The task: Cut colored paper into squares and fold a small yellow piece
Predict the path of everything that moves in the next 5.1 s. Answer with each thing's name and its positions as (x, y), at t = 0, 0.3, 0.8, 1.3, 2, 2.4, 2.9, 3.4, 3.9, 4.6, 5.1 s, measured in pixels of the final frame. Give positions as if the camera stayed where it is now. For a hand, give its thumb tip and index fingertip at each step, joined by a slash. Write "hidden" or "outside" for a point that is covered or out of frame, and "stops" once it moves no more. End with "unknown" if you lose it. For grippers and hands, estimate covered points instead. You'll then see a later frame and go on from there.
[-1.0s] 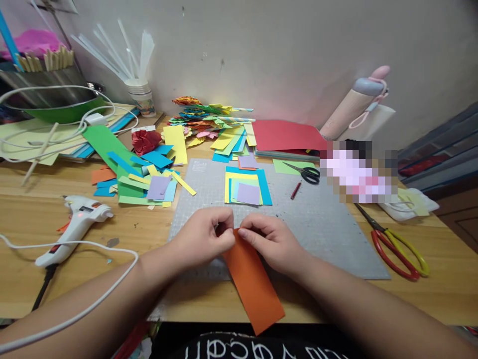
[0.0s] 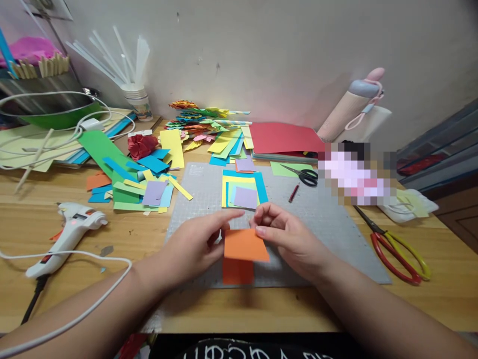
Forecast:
orange paper strip: (242, 254) (239, 275) (229, 268) (238, 277) (228, 292) (229, 273) (233, 295) (250, 257) (224, 265) (219, 232) (219, 233)
left hand: (227, 240)/(243, 216) (246, 264)/(255, 250) (235, 223)/(237, 219) (240, 231)/(231, 234) (241, 248)/(236, 259) (230, 227)/(222, 239) (226, 252)/(227, 258) (220, 226)/(216, 232) (238, 238)/(225, 248) (228, 236)/(240, 232) (229, 233)/(240, 229)
right hand: (255, 226)/(258, 220) (263, 219)/(271, 214) (242, 228)/(237, 222) (257, 234)/(239, 229) (251, 249)/(255, 258) (266, 226)/(267, 230) (240, 253)/(245, 263) (269, 216)/(275, 228) (241, 250)/(235, 223) (259, 224)/(270, 237) (261, 229)/(273, 241)

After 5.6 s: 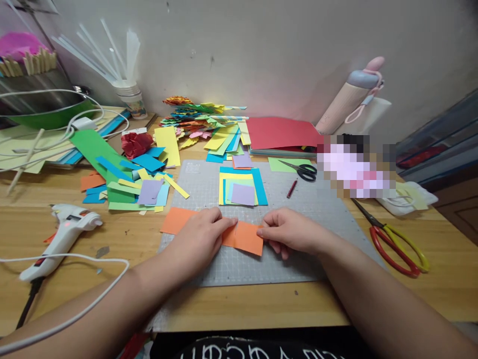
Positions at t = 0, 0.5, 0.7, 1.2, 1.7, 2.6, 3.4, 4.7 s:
orange paper strip: (213, 229) (212, 229) (208, 228) (212, 229) (258, 169) (246, 160) (247, 154) (237, 155)
small orange paper square: hidden (270, 211) (251, 193) (245, 193) stops
left hand: (226, 230)/(238, 226) (217, 225)/(213, 218) (211, 234)/(202, 215) (205, 226)/(204, 221) (190, 197)/(188, 185) (208, 208)/(214, 196) (232, 152)/(237, 143) (226, 136)/(226, 132)
right hand: (257, 236)/(271, 240) (279, 203)/(288, 212) (260, 189)/(270, 197) (231, 218)/(230, 205) (274, 168)/(269, 165) (250, 154)/(248, 157) (255, 155)/(255, 149) (246, 163)/(239, 161)

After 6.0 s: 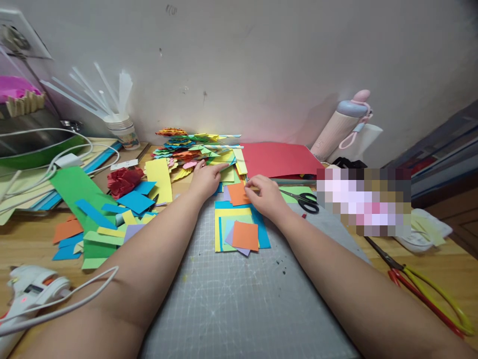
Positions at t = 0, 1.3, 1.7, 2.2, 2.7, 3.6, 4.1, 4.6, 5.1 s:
orange paper strip: (238, 193) (239, 193) (241, 193) (241, 184) (238, 184) (235, 178) (234, 179) (224, 165) (229, 170)
left hand: (216, 172)/(228, 165) (229, 189)/(231, 184) (246, 211)/(239, 192) (239, 181)/(231, 192) (239, 181)/(230, 192) (233, 175)/(225, 188) (238, 182)/(237, 179) (221, 172)/(217, 169) (227, 173)/(225, 171)
right hand: (248, 189)/(246, 191) (263, 177)/(264, 176) (269, 172)/(264, 172) (239, 230)/(243, 215) (244, 260)/(237, 221) (233, 245)/(234, 219) (242, 196)/(234, 186) (249, 193)/(240, 194) (248, 193)/(236, 187)

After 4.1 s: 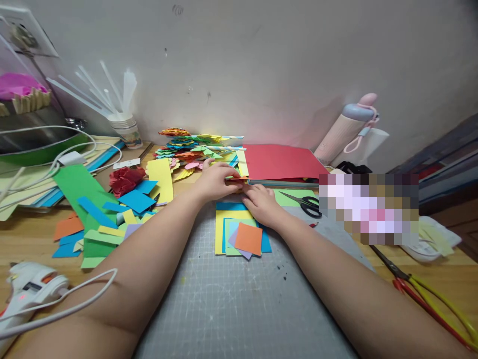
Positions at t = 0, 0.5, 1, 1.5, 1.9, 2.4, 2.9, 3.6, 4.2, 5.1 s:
orange paper strip: (236, 181) (227, 166) (231, 171) (234, 171) (220, 161) (222, 165) (229, 170) (237, 173) (234, 173) (228, 187)
long yellow paper strip: hidden (234, 186) (234, 186) (234, 186) (234, 186) (237, 184) (237, 185) (246, 186) (256, 186) (247, 343)
left hand: (241, 184)/(239, 180) (224, 173)/(219, 170) (230, 174)/(228, 172) (229, 176)/(236, 180) (225, 171)/(223, 177) (229, 175)/(222, 181) (235, 179)/(222, 185) (245, 183)/(245, 190) (235, 174)/(239, 182) outside
right hand: (244, 198)/(237, 187) (252, 195)/(242, 196) (250, 195)/(238, 189) (248, 197)/(237, 190) (251, 197)/(238, 193) (247, 192)/(239, 179) (244, 198)/(238, 178) (246, 191)/(241, 186) (270, 180)/(275, 190) (311, 305)/(301, 287)

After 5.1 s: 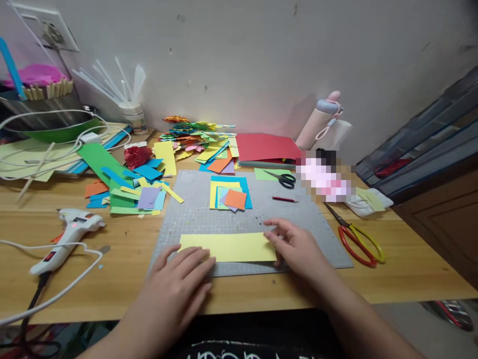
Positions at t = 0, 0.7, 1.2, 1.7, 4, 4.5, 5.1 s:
long yellow paper strip: (228, 247) (222, 251) (211, 252) (202, 253) (191, 252) (192, 253) (203, 255)
red pencil: (285, 199) (264, 221) (244, 240) (246, 248) hidden hidden (272, 246)
left hand: (205, 281)/(219, 263) (178, 287)/(190, 267) (174, 286)/(187, 266) (169, 289)/(178, 268) (147, 295)/(156, 276) stops
right hand: (271, 229)/(268, 224) (276, 207)/(270, 204) (233, 262)/(235, 240) (228, 258)/(232, 251) unknown

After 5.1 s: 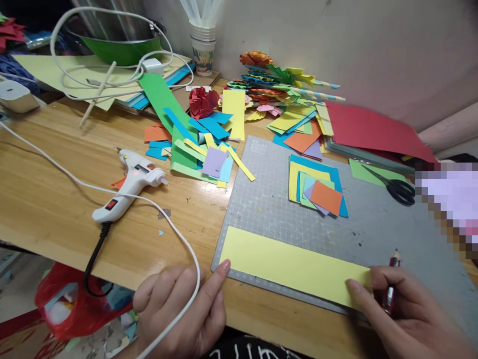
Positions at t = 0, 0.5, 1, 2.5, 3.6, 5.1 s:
long yellow paper strip: (296, 266) (289, 264) (293, 268) (285, 257) stops
red pencil: (391, 283) (380, 278) outside (294, 285) (300, 303) (297, 302)
left hand: (212, 283)/(225, 263) (228, 291)/(233, 273) (240, 307)/(252, 268) (243, 308)/(251, 266) (241, 305)/(251, 265) (235, 305)/(251, 267)
right hand: (348, 282)/(372, 293) (342, 281)/(354, 286) (430, 303)/(398, 291) (273, 278)/(276, 289) (278, 292)/(283, 305) (274, 290)/(289, 306)

